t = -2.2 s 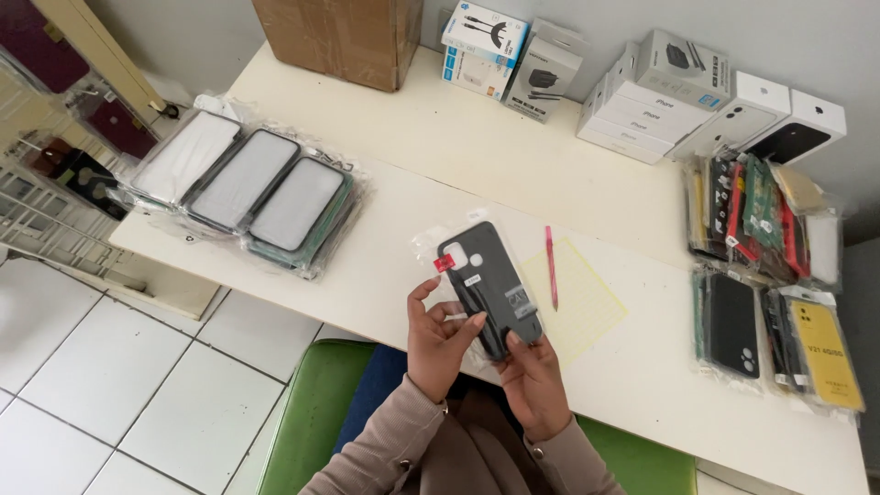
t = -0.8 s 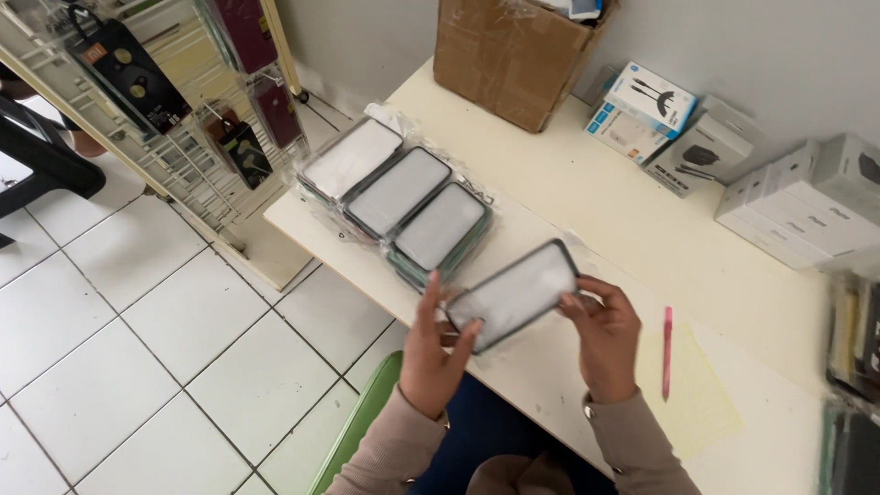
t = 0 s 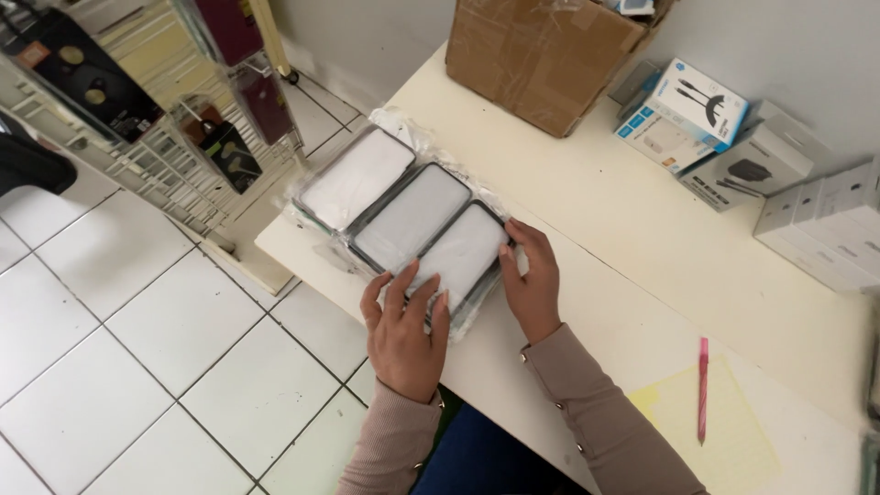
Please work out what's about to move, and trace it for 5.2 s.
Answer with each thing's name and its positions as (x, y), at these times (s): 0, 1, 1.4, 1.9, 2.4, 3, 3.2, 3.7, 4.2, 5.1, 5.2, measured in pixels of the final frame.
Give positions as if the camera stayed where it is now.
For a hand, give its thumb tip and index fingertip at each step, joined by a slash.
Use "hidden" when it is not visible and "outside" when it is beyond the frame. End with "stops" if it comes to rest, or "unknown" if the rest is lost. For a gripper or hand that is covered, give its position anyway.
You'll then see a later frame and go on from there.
black phone case: outside outside outside outside outside (739, 398) (724, 419) (699, 421) (638, 418) (589, 387) (596, 391)
clear plastic sleeve: outside outside outside outside outside (798, 427) (792, 450) (779, 449) (718, 454) (655, 421) (664, 427)
left hand: (445, 292)/(436, 280) (677, 478)/(688, 431) (668, 479)/(692, 438) outside outside (751, 447)/(720, 400) (660, 409)/(629, 349) (671, 484)/(641, 453) outside/(667, 446) (607, 403)/(634, 389) (617, 409)/(639, 394)
right hand: (505, 247)/(508, 225) (693, 471)/(709, 445) (723, 485)/(715, 459) outside outside outside outside outside/(805, 468) outside/(687, 465) outside outside

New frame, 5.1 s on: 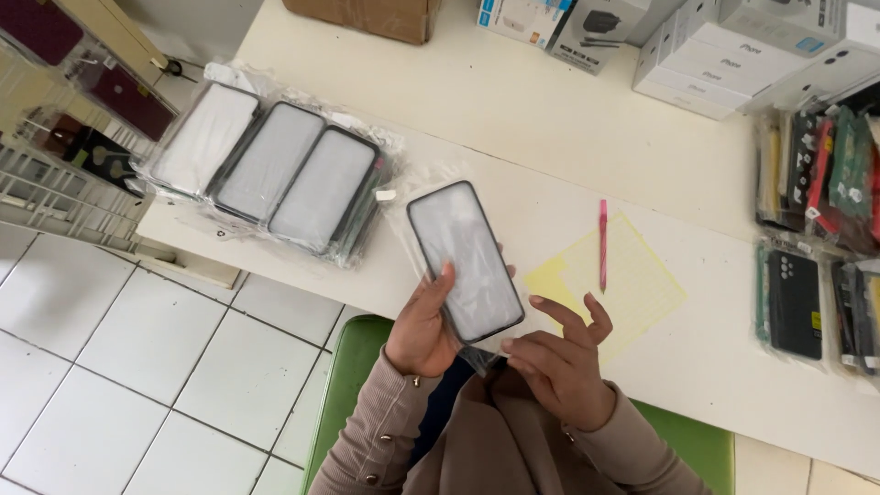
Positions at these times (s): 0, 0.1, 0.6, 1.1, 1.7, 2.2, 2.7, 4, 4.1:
black phone case: (465, 261) (472, 263) (485, 318) (563, 335) (496, 290) (497, 292) (480, 283) (591, 173) (591, 173)
clear plastic sleeve: (458, 256) (465, 258) (453, 260) (467, 238) (507, 196) (507, 196) (507, 196) (507, 196) (485, 215)
white foam insert sheet: (465, 261) (472, 263) (487, 317) (568, 326) (504, 287) (516, 270) (561, 179) (547, 187) (547, 187)
left hand: (451, 263)/(488, 247) (461, 266)/(494, 250) (438, 254)/(450, 233) (464, 259)/(424, 210) (463, 264)/(533, 252) (467, 261)/(523, 255) (451, 245)/(501, 240) (452, 322)/(444, 317) (472, 306)/(459, 308)
right hand: (517, 353)/(506, 349) (516, 340)/(500, 338) (513, 380)/(524, 391) (641, 383)/(647, 394) (521, 363)/(514, 350) (567, 300)/(589, 297) (578, 222)/(576, 214) (612, 210)/(626, 199) (610, 225)/(623, 211)

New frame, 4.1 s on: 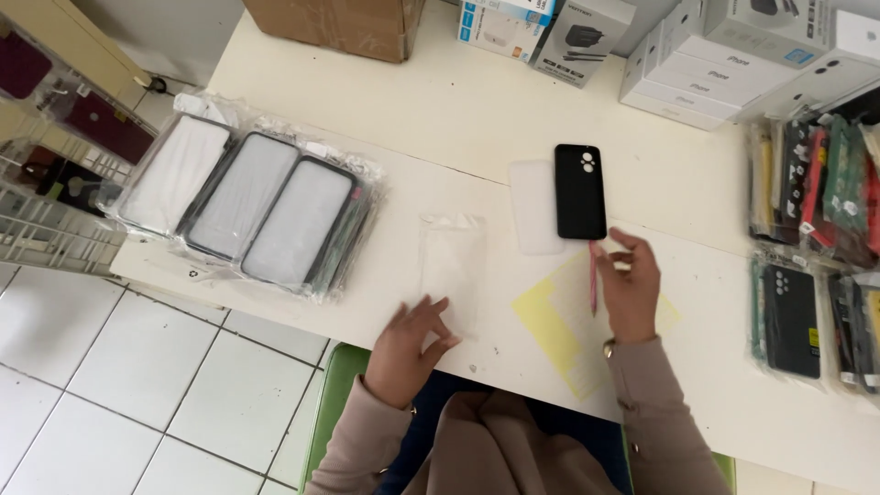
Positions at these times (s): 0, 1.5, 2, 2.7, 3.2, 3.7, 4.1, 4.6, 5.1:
clear plastic sleeve: (452, 276) (477, 294) stops
pink pen: (593, 276) (601, 278) (602, 269) (663, 358) (646, 372) stops
yellow label sheet: (584, 323) (584, 323) (603, 337) stops
left hand: (457, 339)/(445, 340) (540, 346)/(540, 305) (577, 403)/(573, 350) (539, 398)/(572, 350) (537, 387)/(573, 347) stops
right hand: (598, 249)/(611, 234) (612, 322)/(612, 316) (605, 297)/(607, 292) (593, 334)/(612, 345) (583, 341)/(604, 367) (588, 340)/(605, 368) stops

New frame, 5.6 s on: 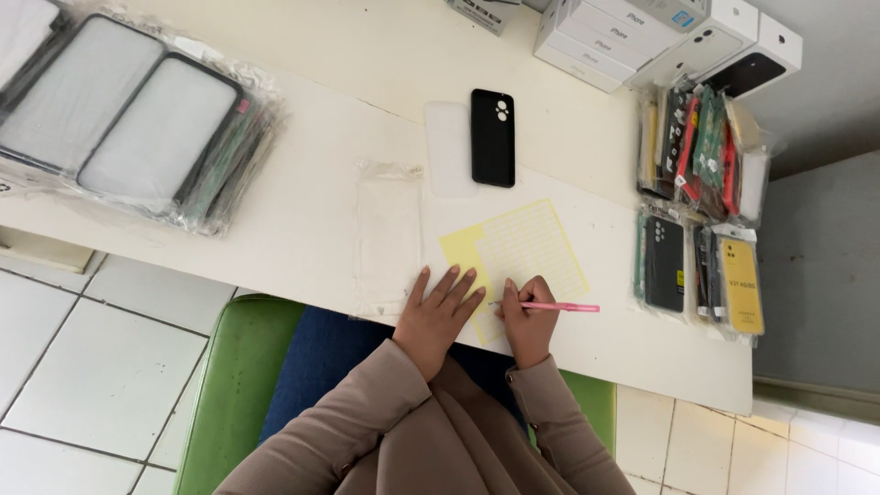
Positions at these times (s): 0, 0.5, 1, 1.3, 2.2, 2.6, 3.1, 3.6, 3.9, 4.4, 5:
black phone case: (492, 138) (492, 138) (492, 138) (492, 138) (492, 138) (492, 138) (493, 137) (512, 131) (475, 196) (460, 268) (472, 283)
pink pen: (550, 307) (544, 288) (551, 278) stops
small white sticker label: hidden hidden hidden hidden (498, 307) (506, 197) hidden hidden hidden (503, 276) (463, 288)
left hand: (445, 332)/(483, 290) (445, 333)/(483, 292) (446, 333)/(484, 292) (446, 334)/(484, 292) (451, 344)/(483, 293) (472, 361)/(484, 298) (451, 299)/(444, 247) (453, 283)/(451, 244) (451, 268)/(431, 211) (461, 297)/(448, 235) (471, 315)/(467, 255)
right hand: (508, 280)/(517, 305) (520, 292)/(540, 279) (510, 303)/(500, 303) (508, 304)/(500, 304) (509, 304)/(507, 308) (504, 216)/(514, 205) (488, 188)/(483, 172) (529, 174)/(563, 168) (538, 249)/(566, 234) (519, 284)/(511, 282) (477, 290)/(479, 297)

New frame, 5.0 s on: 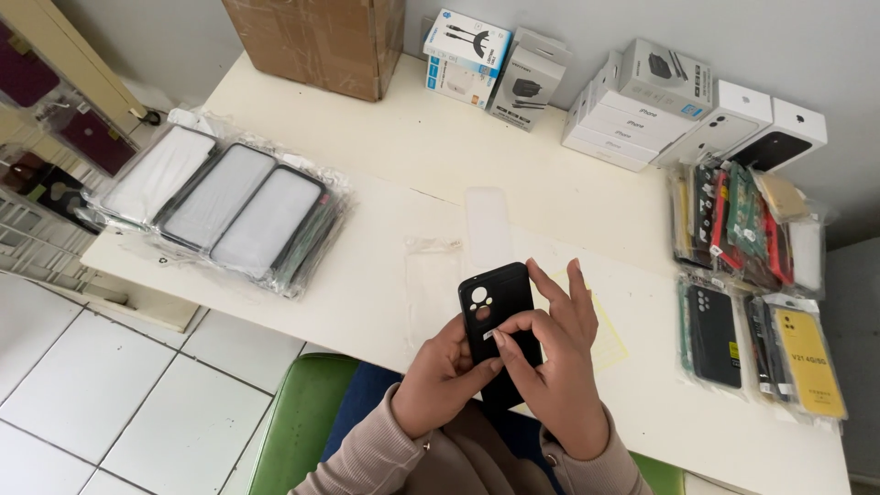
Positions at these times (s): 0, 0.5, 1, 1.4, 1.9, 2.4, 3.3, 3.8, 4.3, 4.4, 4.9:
black phone case: (502, 334) (498, 332) (493, 331) (493, 331) (481, 323) (431, 311) (434, 305) (436, 304) (444, 297) (440, 298) (477, 319)
white foam insert sheet: (488, 227) (488, 227) (488, 227) (488, 227) (488, 227) (488, 227) (488, 227) (505, 213) (479, 304) (469, 308) (477, 318)
small white sticker label: (490, 334) (484, 331) (479, 330) (478, 329) (465, 311) hidden hidden hidden hidden hidden hidden
left hand: (499, 361)/(496, 309) (497, 357)/(494, 306) (494, 358)/(489, 305) (490, 359)/(486, 309) (473, 340)/(443, 273) (420, 298)/(454, 295) (439, 302)/(437, 278) (435, 305)/(436, 281) (423, 294)/(446, 304) (426, 296)/(449, 281) (470, 326)/(479, 300)
right hand: (501, 336)/(504, 342) (496, 333)/(498, 341) (490, 331)/(494, 338) (489, 322)/(524, 307) (519, 317)/(521, 301) (465, 363)/(448, 348) (483, 294)/(479, 275) (509, 259)/(509, 251) (513, 362)/(510, 362) (491, 374)/(482, 367) (500, 362)/(518, 330)

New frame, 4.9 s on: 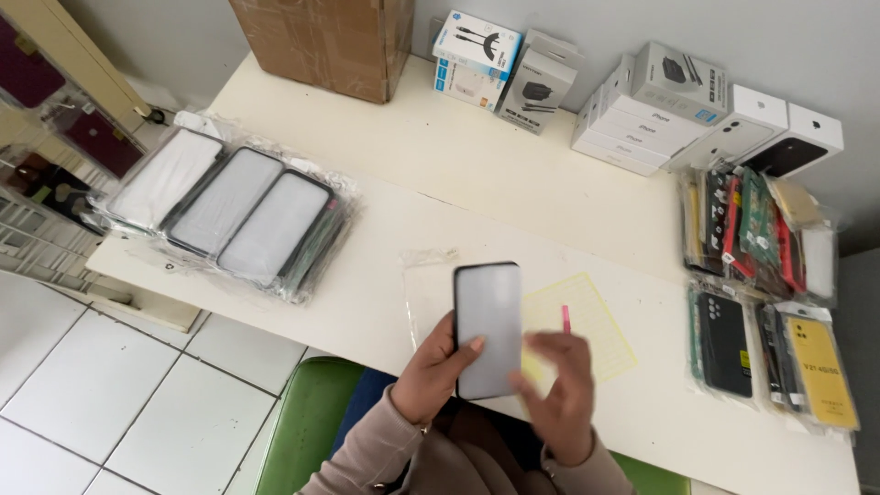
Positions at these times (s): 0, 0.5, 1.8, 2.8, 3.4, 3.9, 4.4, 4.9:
black phone case: (488, 330) (529, 353) (509, 320) (537, 332) (515, 366) (509, 390) (511, 373) (512, 374)
clear plastic sleeve: (429, 297) (429, 297) (429, 297) (450, 310) (454, 265) (459, 281) (443, 267) (437, 271)
white foam insert sheet: (488, 330) (530, 354) (517, 305) hidden hidden hidden hidden hidden
small white sticker label: hidden hidden hidden (526, 314) (496, 366) (487, 390) (489, 373) (490, 371)
left hand: (480, 337)/(489, 309) (507, 402)/(512, 363) (504, 373)/(503, 311) (438, 345)/(434, 298) (460, 312)/(447, 274) (465, 320)/(450, 280) (462, 321)/(447, 278) (466, 337)/(449, 281)
right hand: (512, 375)/(529, 341) (568, 316)/(565, 298) (490, 381)/(510, 319) (531, 358)/(539, 329) (526, 395)/(528, 361) (526, 408)/(519, 379) (524, 399)/(527, 362) (524, 398)/(526, 365)

